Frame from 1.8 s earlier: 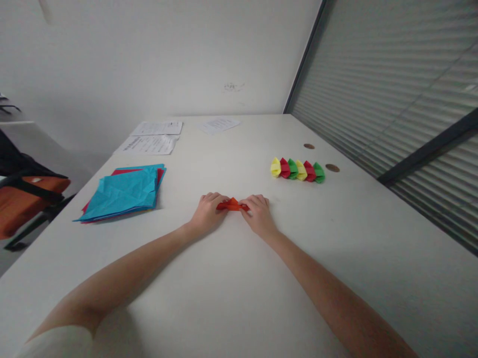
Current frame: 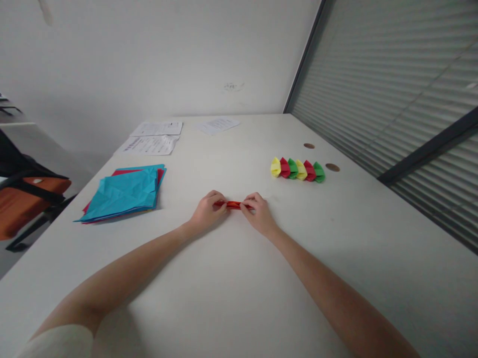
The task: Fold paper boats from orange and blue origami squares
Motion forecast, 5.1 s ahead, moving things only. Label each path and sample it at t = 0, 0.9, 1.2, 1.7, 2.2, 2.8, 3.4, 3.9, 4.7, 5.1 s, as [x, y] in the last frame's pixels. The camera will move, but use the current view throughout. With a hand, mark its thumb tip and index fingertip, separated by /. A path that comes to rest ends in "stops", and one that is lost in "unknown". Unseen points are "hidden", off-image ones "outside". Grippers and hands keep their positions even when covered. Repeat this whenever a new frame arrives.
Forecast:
orange origami paper: [233, 205] [235, 208] [236, 207] [236, 207] [234, 209] [236, 212] [235, 215] stops
left hand: [224, 205]/[228, 205] [228, 207]/[229, 209] [229, 209]/[233, 207] [230, 208]/[232, 208] [228, 205]/[230, 210] [229, 211]/[228, 219] [229, 212]/[229, 218] [227, 216]/[227, 216] stops
right hand: [241, 205]/[238, 208] [243, 205]/[243, 210] [243, 206]/[243, 210] [242, 206]/[242, 210] [241, 208]/[241, 211] [242, 210]/[242, 216] [240, 213]/[240, 216] stops

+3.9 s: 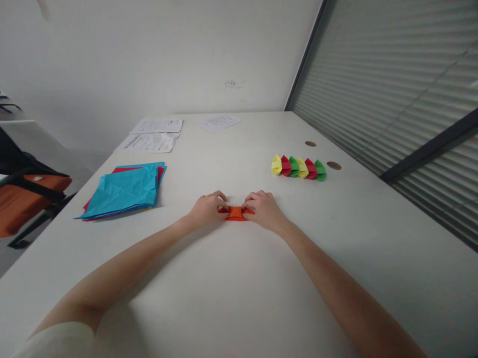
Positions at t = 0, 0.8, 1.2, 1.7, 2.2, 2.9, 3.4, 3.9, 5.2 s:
orange origami paper: [236, 213] [235, 213] [235, 214] [236, 214] [235, 215] [235, 215] [237, 196] [235, 210] [235, 214]
left hand: [228, 213]/[228, 214] [227, 213]/[228, 213] [227, 215]/[228, 214] [228, 215]/[228, 213] [227, 215]/[228, 212] [226, 216]/[228, 214] [230, 197]/[223, 181] [236, 209]/[233, 194] [232, 206]/[236, 208]
right hand: [243, 213]/[242, 212] [242, 213]/[240, 212] [241, 215]/[240, 213] [241, 216]/[242, 213] [242, 216]/[242, 213] [242, 218]/[243, 214] [243, 203]/[242, 199] [239, 208]/[235, 205] [240, 207]/[239, 210]

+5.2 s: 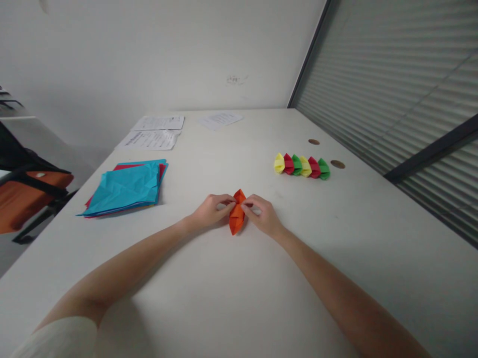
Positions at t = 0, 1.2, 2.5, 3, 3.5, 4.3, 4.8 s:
orange origami paper: [238, 213] [241, 216] [235, 203] [235, 201] [237, 204] [235, 207] [235, 207]
left hand: [234, 205]/[238, 206] [236, 210]/[236, 212] [235, 213]/[237, 196] [239, 209]/[237, 196] [239, 211]/[240, 196] [225, 206]/[229, 204] [228, 209]/[230, 207]
right hand: [242, 206]/[241, 209] [245, 206]/[241, 208] [241, 211]/[238, 194] [240, 212]/[238, 196] [243, 201]/[239, 202] [243, 208]/[242, 209] [243, 211]/[243, 206]

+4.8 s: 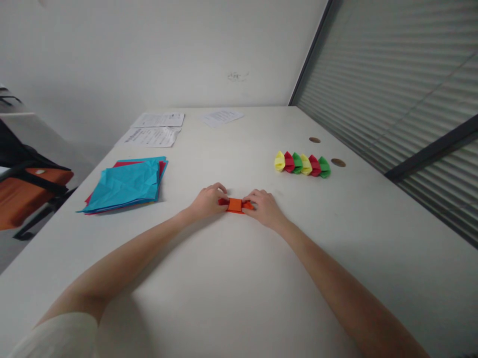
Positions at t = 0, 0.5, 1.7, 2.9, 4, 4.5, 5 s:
left hand: [227, 206]/[230, 205] [227, 205]/[229, 203] [228, 210]/[227, 206] [227, 209]/[227, 204] [228, 206]/[229, 202] [238, 206]/[237, 199] [238, 208]/[240, 199]

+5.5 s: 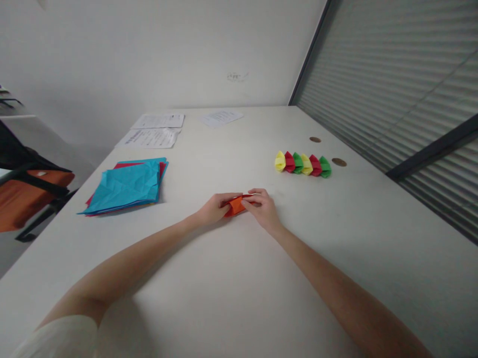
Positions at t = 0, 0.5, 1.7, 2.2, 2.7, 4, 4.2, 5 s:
left hand: [229, 209]/[245, 197] [231, 209]/[240, 195] [226, 209]/[229, 205] [226, 211]/[228, 208] [227, 211]/[229, 207] [228, 210]/[227, 207] [228, 210]/[227, 206] [237, 201]/[233, 199]
right hand: [242, 201]/[241, 201] [241, 201]/[240, 204] [243, 210]/[242, 209] [242, 212]/[239, 209] [242, 212]/[241, 208] [240, 211]/[240, 209] [240, 211]/[241, 209] [244, 197]/[249, 190]

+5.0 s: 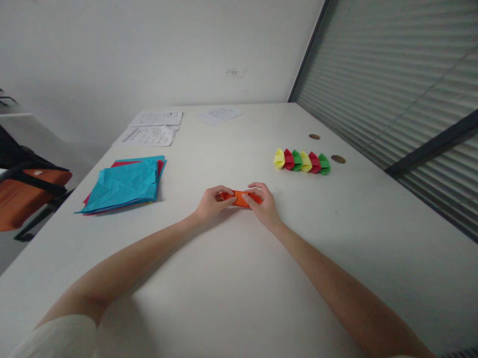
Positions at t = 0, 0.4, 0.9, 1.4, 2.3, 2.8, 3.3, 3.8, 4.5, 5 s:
left hand: [236, 199]/[233, 197] [235, 196]/[229, 192] [234, 195]/[232, 193] [239, 206]/[237, 194] [235, 196]/[243, 190] [234, 193]/[242, 189] [236, 209]/[241, 193] [239, 198]/[241, 194] [237, 197]/[238, 192] [240, 198]/[239, 202]
right hand: [244, 195]/[248, 188] [242, 196]/[244, 193] [241, 198]/[242, 190] [246, 202]/[249, 193] [244, 201]/[241, 193] [245, 197]/[240, 195] [249, 192]/[239, 191] [240, 201]/[243, 183] [238, 204]/[242, 184] [241, 200]/[238, 198]

